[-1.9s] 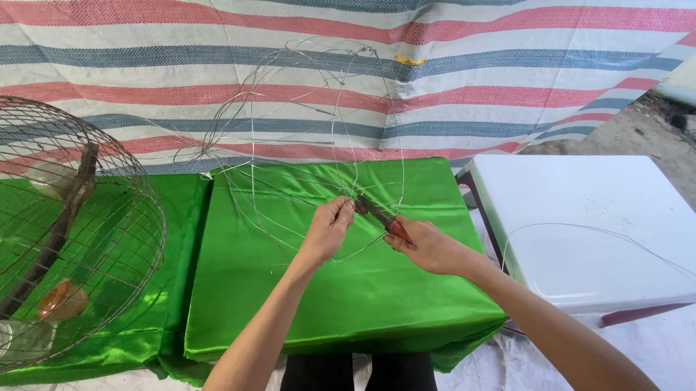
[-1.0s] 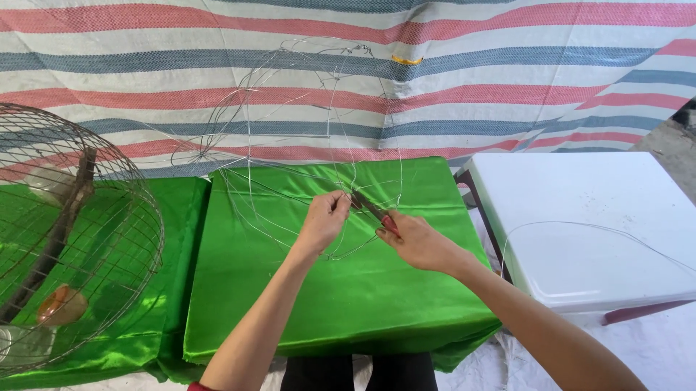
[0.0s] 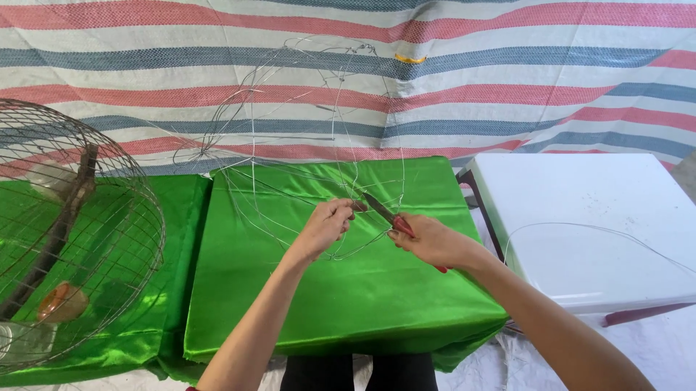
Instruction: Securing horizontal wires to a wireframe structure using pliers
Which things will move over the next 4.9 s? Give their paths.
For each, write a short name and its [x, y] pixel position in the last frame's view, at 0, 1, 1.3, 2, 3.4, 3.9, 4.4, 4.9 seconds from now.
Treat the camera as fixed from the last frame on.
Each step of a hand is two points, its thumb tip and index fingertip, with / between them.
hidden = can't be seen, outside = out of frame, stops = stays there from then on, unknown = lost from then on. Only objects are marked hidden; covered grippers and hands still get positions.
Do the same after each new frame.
red-handled pliers: [400, 224] [406, 228] [404, 227] [409, 225] [393, 207] [395, 206] [398, 196] [394, 202]
left hand: [347, 209]/[358, 207] [352, 217]/[362, 209] [352, 219]/[364, 212] [359, 223]/[368, 216] [361, 221]/[371, 205] [355, 224]/[368, 203] [363, 193]/[364, 204] [356, 188]/[359, 205]
right hand: [392, 235]/[399, 242] [398, 238]/[404, 247] [398, 239]/[400, 241] [398, 235]/[400, 235] [377, 217]/[375, 199] [378, 217]/[379, 200] [374, 207]/[379, 188] [381, 211]/[379, 197]

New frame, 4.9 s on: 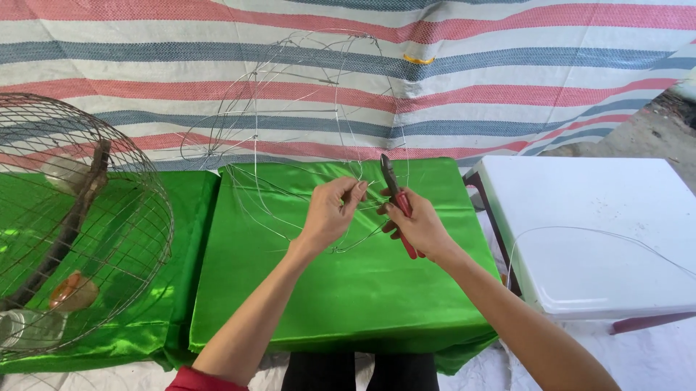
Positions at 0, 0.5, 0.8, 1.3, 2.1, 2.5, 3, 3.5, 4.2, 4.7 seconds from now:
red-handled pliers: [399, 201] [392, 199] [393, 199] [396, 198] [402, 207] [409, 223] [399, 227] [398, 226] [393, 228] [390, 226]
left hand: [362, 186]/[364, 203] [364, 196]/[368, 209] [358, 203]/[369, 201] [366, 208]/[374, 194] [359, 193]/[365, 205] [357, 196]/[365, 202] [356, 196]/[362, 208] stops
right hand: [386, 209]/[385, 195] [379, 214]/[378, 196] [380, 213]/[380, 197] [377, 208]/[379, 192] [392, 218]/[391, 211] [405, 234]/[409, 225] [399, 239]/[400, 235] [393, 236]/[393, 226] [392, 243]/[390, 228] [390, 238]/[387, 221]

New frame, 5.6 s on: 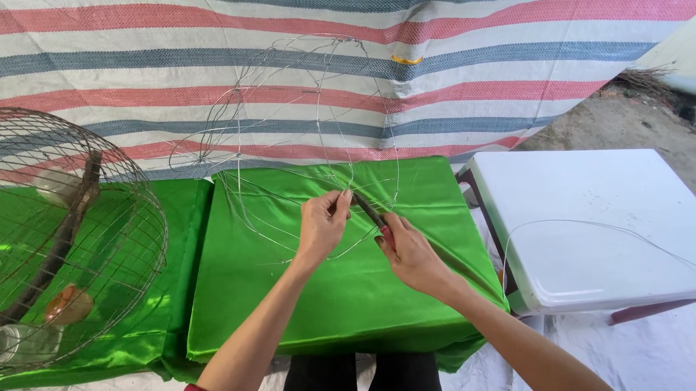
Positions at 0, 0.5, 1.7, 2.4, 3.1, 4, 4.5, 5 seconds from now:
red-handled pliers: [385, 228] [383, 222] [385, 220] [395, 256] [388, 249] [380, 242] [375, 238] [373, 231]
left hand: [348, 196]/[355, 214] [347, 194]/[352, 215] [344, 196]/[352, 208] [345, 194]/[347, 219] [340, 199]/[350, 208] [343, 192]/[351, 207] [342, 186]/[347, 205] [340, 185]/[343, 204]
right hand: [381, 240]/[380, 226] [380, 235]/[382, 215] [394, 239]/[387, 208] [391, 244]/[370, 244] [388, 231]/[360, 238] [370, 229]/[361, 242] [361, 229]/[357, 249] [363, 233]/[364, 243]

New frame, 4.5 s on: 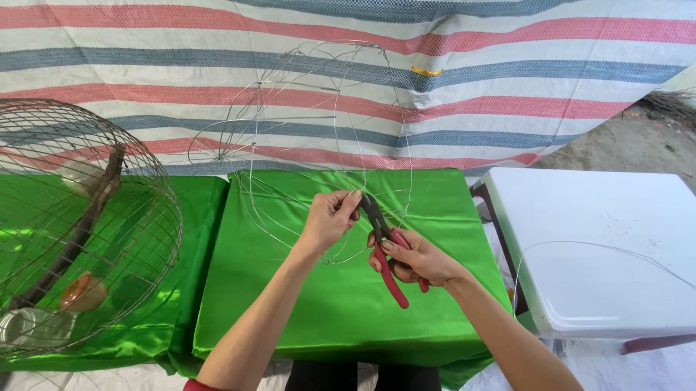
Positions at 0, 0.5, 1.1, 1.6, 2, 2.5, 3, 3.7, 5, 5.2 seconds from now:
red-handled pliers: [390, 248] [388, 240] [386, 251] [400, 259] [387, 256] [388, 257] [387, 253] [391, 252] [383, 255] [382, 255]
left hand: [360, 194]/[364, 213] [358, 193]/[359, 212] [357, 190]/[361, 211] [357, 198]/[358, 224] [355, 202]/[354, 227] [356, 203]/[355, 228] [358, 205]/[358, 229] [358, 209]/[356, 234] [353, 219]/[367, 211] [352, 222]/[366, 217]
right hand: [376, 238]/[371, 257] [378, 241]/[378, 252] [372, 254]/[372, 260] [393, 257]/[375, 256] [372, 256]/[368, 261] [374, 257]/[376, 271] [369, 254]/[369, 264] [380, 261]/[373, 260] [367, 264]/[364, 256] [369, 265]/[369, 264]

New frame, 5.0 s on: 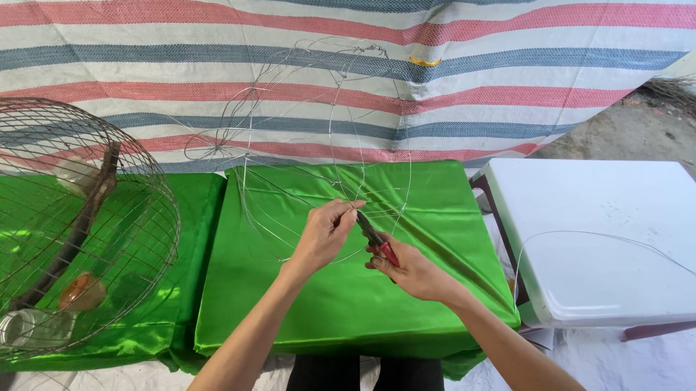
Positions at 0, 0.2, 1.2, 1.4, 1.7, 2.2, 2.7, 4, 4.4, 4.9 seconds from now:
red-handled pliers: [383, 249] [382, 248] [383, 252] [401, 266] [483, 239] [576, 258] [578, 266] [568, 273] stops
left hand: [352, 212]/[365, 204] [351, 216]/[365, 210] [351, 217]/[366, 212] [348, 216]/[357, 225] [340, 207]/[357, 220] [342, 205]/[360, 216] [342, 207]/[360, 221] [346, 207]/[357, 233] [344, 210]/[354, 237] [326, 224]/[333, 211]
right hand: [366, 257]/[364, 250] [369, 258]/[368, 258] [379, 263]/[373, 260] [395, 276]/[392, 277] [471, 249]/[475, 235] [564, 254]/[578, 252] [562, 263]/[584, 260] [368, 232]/[362, 207] [356, 228]/[355, 216] [371, 219]/[369, 212]

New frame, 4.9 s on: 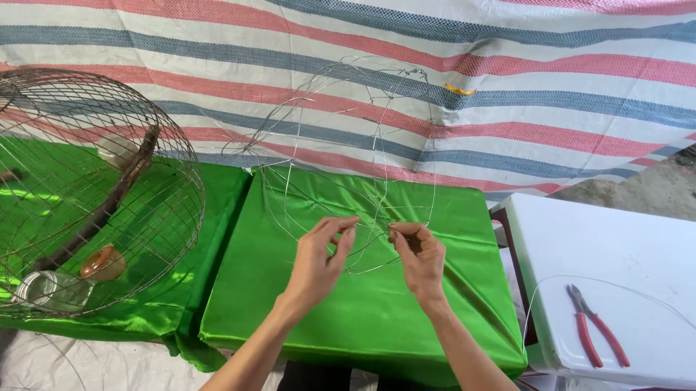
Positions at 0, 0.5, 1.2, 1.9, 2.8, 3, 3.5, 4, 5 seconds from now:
silver wire cage frame: [348, 165] [340, 162] [338, 158] [354, 170] [348, 180] [356, 182] [362, 177] [362, 174] [344, 156]
left hand: [351, 234]/[359, 222] [321, 253]/[324, 243] [317, 258]/[324, 257] [305, 278]/[305, 269] [288, 259]/[290, 248] [294, 254]/[295, 242] [264, 238]/[284, 248] [280, 197]/[279, 189] [252, 181]/[213, 161]
right hand: [392, 236]/[392, 229] [400, 224]/[400, 213] [402, 223]/[403, 217] [407, 233]/[408, 228] [418, 251]/[417, 247] [429, 251]/[427, 246] [443, 238]/[441, 234] [442, 241]/[441, 237] [434, 215]/[435, 213]

